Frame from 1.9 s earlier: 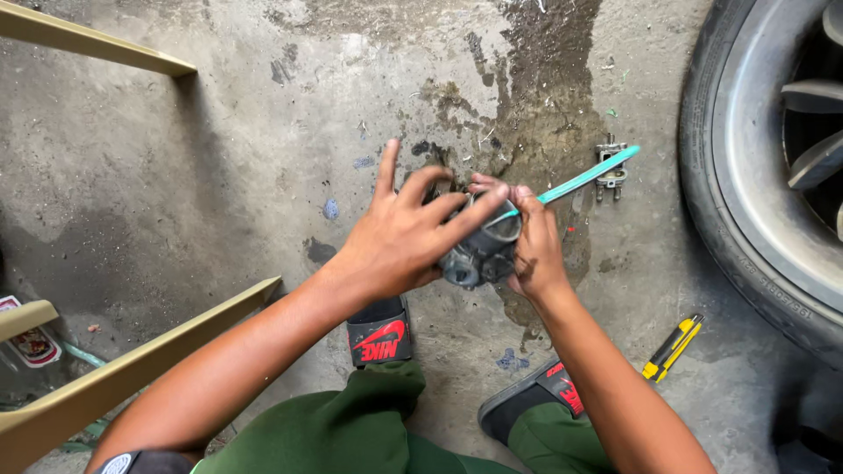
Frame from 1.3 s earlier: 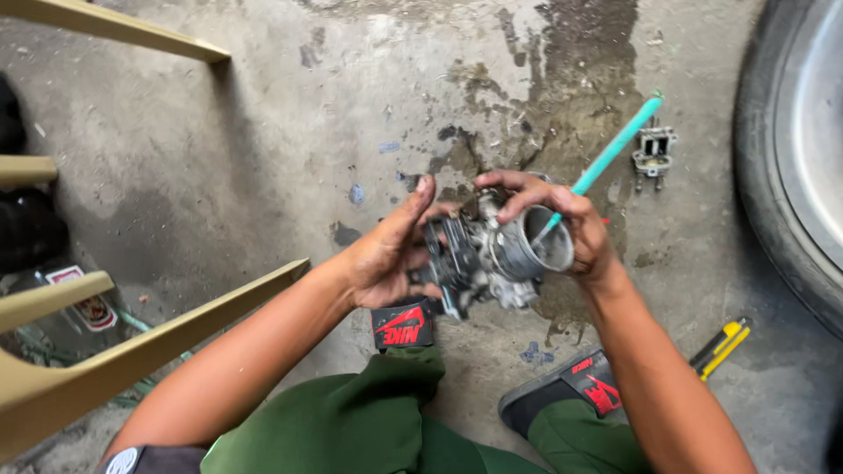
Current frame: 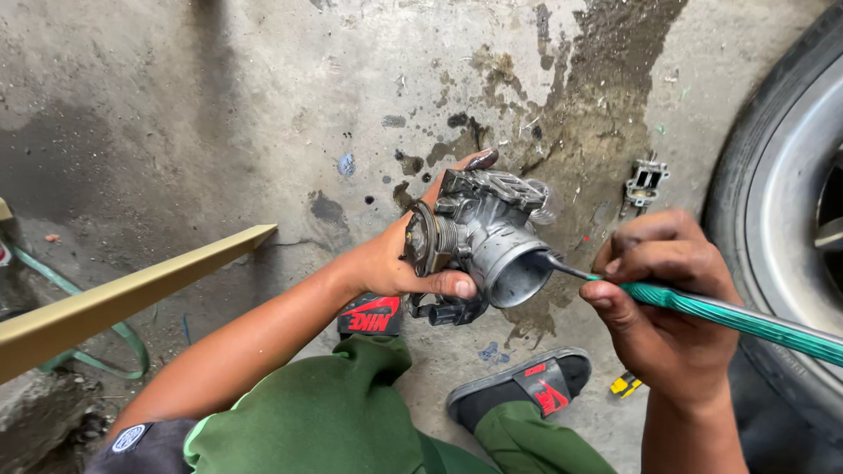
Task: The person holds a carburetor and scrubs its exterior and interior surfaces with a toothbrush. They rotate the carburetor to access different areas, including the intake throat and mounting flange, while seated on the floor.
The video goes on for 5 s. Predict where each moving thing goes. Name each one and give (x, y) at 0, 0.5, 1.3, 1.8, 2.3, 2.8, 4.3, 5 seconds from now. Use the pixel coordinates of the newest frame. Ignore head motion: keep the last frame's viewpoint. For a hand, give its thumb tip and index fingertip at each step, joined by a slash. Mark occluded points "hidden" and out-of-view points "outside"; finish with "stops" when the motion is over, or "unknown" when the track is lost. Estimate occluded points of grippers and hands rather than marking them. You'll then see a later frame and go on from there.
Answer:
gray metal carburetor: (482, 241) (487, 226) (623, 228) (577, 239) (537, 227) (590, 244) (583, 224) (602, 233)
teal toothbrush: (698, 305) (634, 348) (712, 298) (712, 306) (698, 284) (646, 316) (637, 338) (675, 300)
left hand: (471, 293)/(483, 157) (489, 277)/(489, 138) (617, 290)/(656, 123) (598, 285)/(579, 145) (550, 255)/(526, 181) (599, 295)/(605, 139) (590, 284)/(583, 117) (601, 294)/(612, 131)
right hand: (591, 281)/(620, 265) (606, 376)/(580, 304) (722, 347)/(677, 271) (732, 360)/(710, 296) (718, 352)/(676, 278) (665, 353)/(633, 311) (687, 374)/(663, 296) (683, 333)/(644, 321)

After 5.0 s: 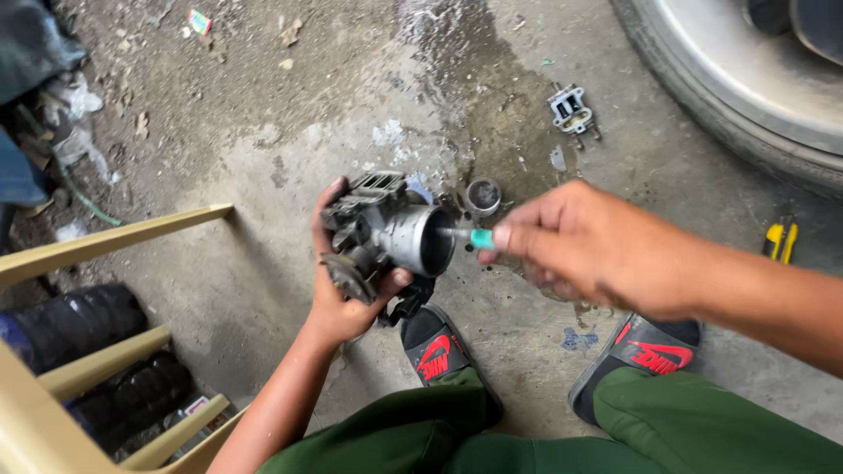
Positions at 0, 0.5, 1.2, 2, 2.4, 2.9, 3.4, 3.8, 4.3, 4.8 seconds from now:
gray metal carburetor: (385, 237) (383, 241) (374, 235) (399, 236) (415, 280) (450, 314) (473, 333) (465, 325) (452, 311) (432, 294)
teal toothbrush: (490, 238) (462, 278) (473, 249) (503, 205) (504, 254) (428, 236) (498, 229) (456, 221) (433, 228) (395, 253)
left hand: (415, 275)/(339, 180) (408, 275)/(334, 181) (400, 265)/(331, 177) (410, 267)/(359, 185) (391, 278)/(430, 266) (420, 297)/(477, 316) (453, 306)/(491, 351) (451, 304)/(473, 351) (433, 294)/(471, 318) (407, 298)/(449, 255)
right hand: (502, 262)/(489, 267) (495, 280)/(481, 270) (540, 267)/(490, 233) (552, 235)/(498, 208) (555, 282)/(526, 241) (456, 263)/(425, 178) (539, 112)/(506, 154) (493, 155)/(454, 192) (446, 165)/(443, 167) (386, 233)/(423, 214)

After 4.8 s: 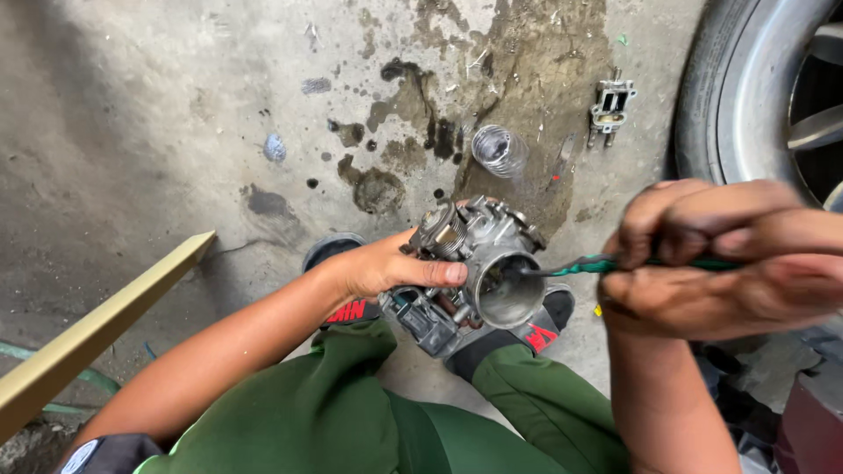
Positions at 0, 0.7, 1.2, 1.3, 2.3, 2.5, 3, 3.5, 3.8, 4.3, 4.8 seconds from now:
gray metal carburetor: (472, 271) (436, 189) (419, 192) (418, 190) (430, 211) (429, 196) (481, 220) (469, 212) (467, 210) (458, 210) (450, 212)
teal toothbrush: (609, 265) (652, 314) (593, 314) (588, 327) (671, 241) (711, 187) (579, 194) (544, 202) (542, 189) (535, 204) (524, 229)
left hand: (459, 274)/(487, 222) (403, 248)/(457, 157) (399, 243)/(424, 185) (397, 243)/(421, 185) (412, 258)/(432, 180) (423, 239)/(436, 175) (446, 277)/(458, 128) (460, 263)/(428, 133) (449, 251)/(425, 157) (420, 194)/(403, 154) (405, 168)/(385, 167)
right hand: (682, 257)/(696, 237) (756, 300)/(680, 274) (559, 315)/(590, 314) (563, 321)/(596, 320) (815, 291)/(771, 291) (823, 268)/(756, 246) (613, 201)/(543, 144) (523, 204)/(518, 167) (528, 187)/(510, 157) (517, 197)/(495, 159) (508, 214)/(496, 163)

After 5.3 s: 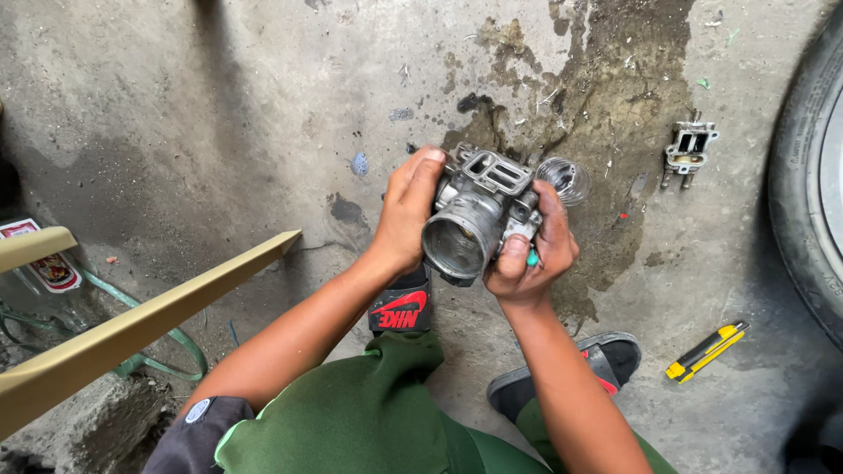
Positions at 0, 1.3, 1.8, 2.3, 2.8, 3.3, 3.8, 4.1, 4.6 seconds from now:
gray metal carburetor: (479, 213) (516, 224) (497, 213) (481, 218) (474, 223) (447, 221) (435, 216) (442, 217) (447, 213)
teal toothbrush: (532, 257) (562, 172) (579, 202) (557, 220) (546, 258) (517, 214) (683, 187) (601, 195) (665, 223)
left hand: (443, 146)/(453, 171) (491, 287)/(464, 220) (478, 245)/(456, 175) (459, 204)/(449, 148) (442, 200)/(437, 172) (414, 207)/(405, 177) (405, 199)/(399, 176) (415, 199)/(409, 178) (418, 203)/(409, 174)
right hand: (518, 234)/(536, 182) (556, 174)/(521, 174) (562, 192)/(526, 171) (545, 208)/(519, 181) (533, 234)/(526, 187) (511, 187)/(496, 196) (708, 155)/(690, 177) (603, 196)/(609, 197) (706, 231)/(693, 231)

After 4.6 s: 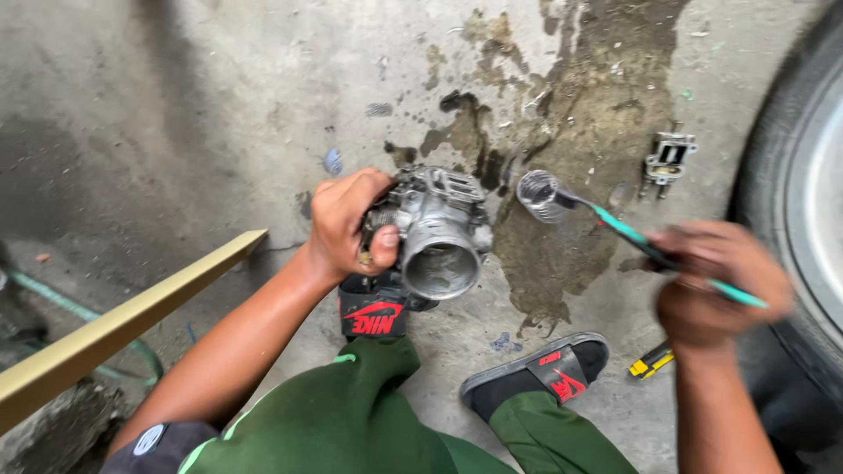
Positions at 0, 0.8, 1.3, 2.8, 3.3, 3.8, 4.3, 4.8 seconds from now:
gray metal carburetor: (429, 232) (443, 230) (448, 213) (441, 196) (427, 191) (438, 137) (368, 91) (443, 193)
teal toothbrush: (652, 248) (493, 314) (468, 314) (488, 286) (480, 309) (485, 297) (489, 285) (494, 273)
left hand: (399, 222)/(388, 187) (416, 227)/(397, 185) (415, 214)/(395, 169) (408, 197)/(383, 160) (393, 190)/(369, 148) (396, 165)/(369, 122) (351, 124)/(316, 82) (407, 185)/(382, 143)
right hand: (694, 260)/(679, 256) (484, 331)/(492, 332) (477, 338)/(480, 338) (515, 311)/(504, 319) (500, 312)/(480, 313) (529, 207)/(517, 187) unknown

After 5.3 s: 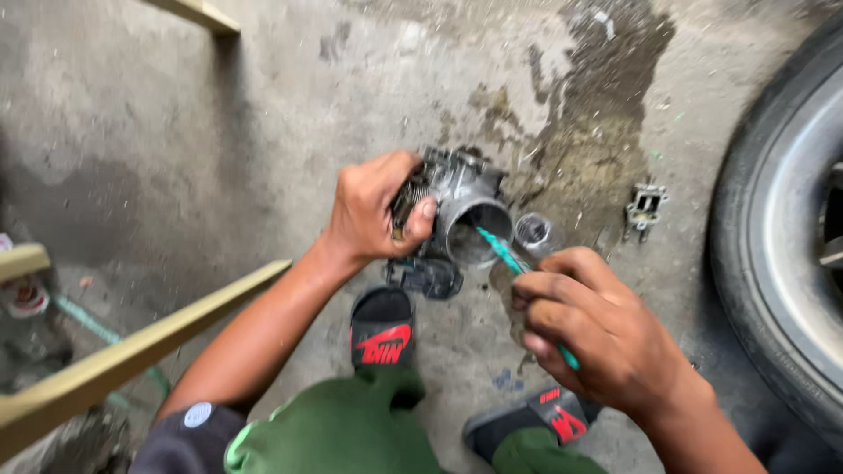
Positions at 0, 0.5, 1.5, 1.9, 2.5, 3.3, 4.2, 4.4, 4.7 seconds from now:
gray metal carburetor: (452, 215) (459, 218) (463, 222) (462, 217) (455, 208) (437, 211) (442, 212) (455, 217) (470, 225)
teal toothbrush: (519, 274) (559, 261) (522, 291) (527, 275) (554, 265) (521, 276) (529, 265) (516, 258) (512, 271)
left hand: (434, 201)/(419, 172) (441, 197)/(423, 183) (445, 223)/(422, 189) (451, 212)/(424, 190) (442, 199)/(415, 182) (420, 201)/(400, 169) (426, 202)/(407, 174) (439, 212)/(422, 185) (454, 221)/(434, 190)
right hand: (514, 342)/(517, 316) (573, 277)/(581, 269) (540, 318)/(556, 299) (532, 302)/(520, 275) (555, 305)/(541, 281) (528, 287)/(519, 263) (547, 323)/(519, 254) (544, 330)/(519, 253) (533, 317)/(540, 302)

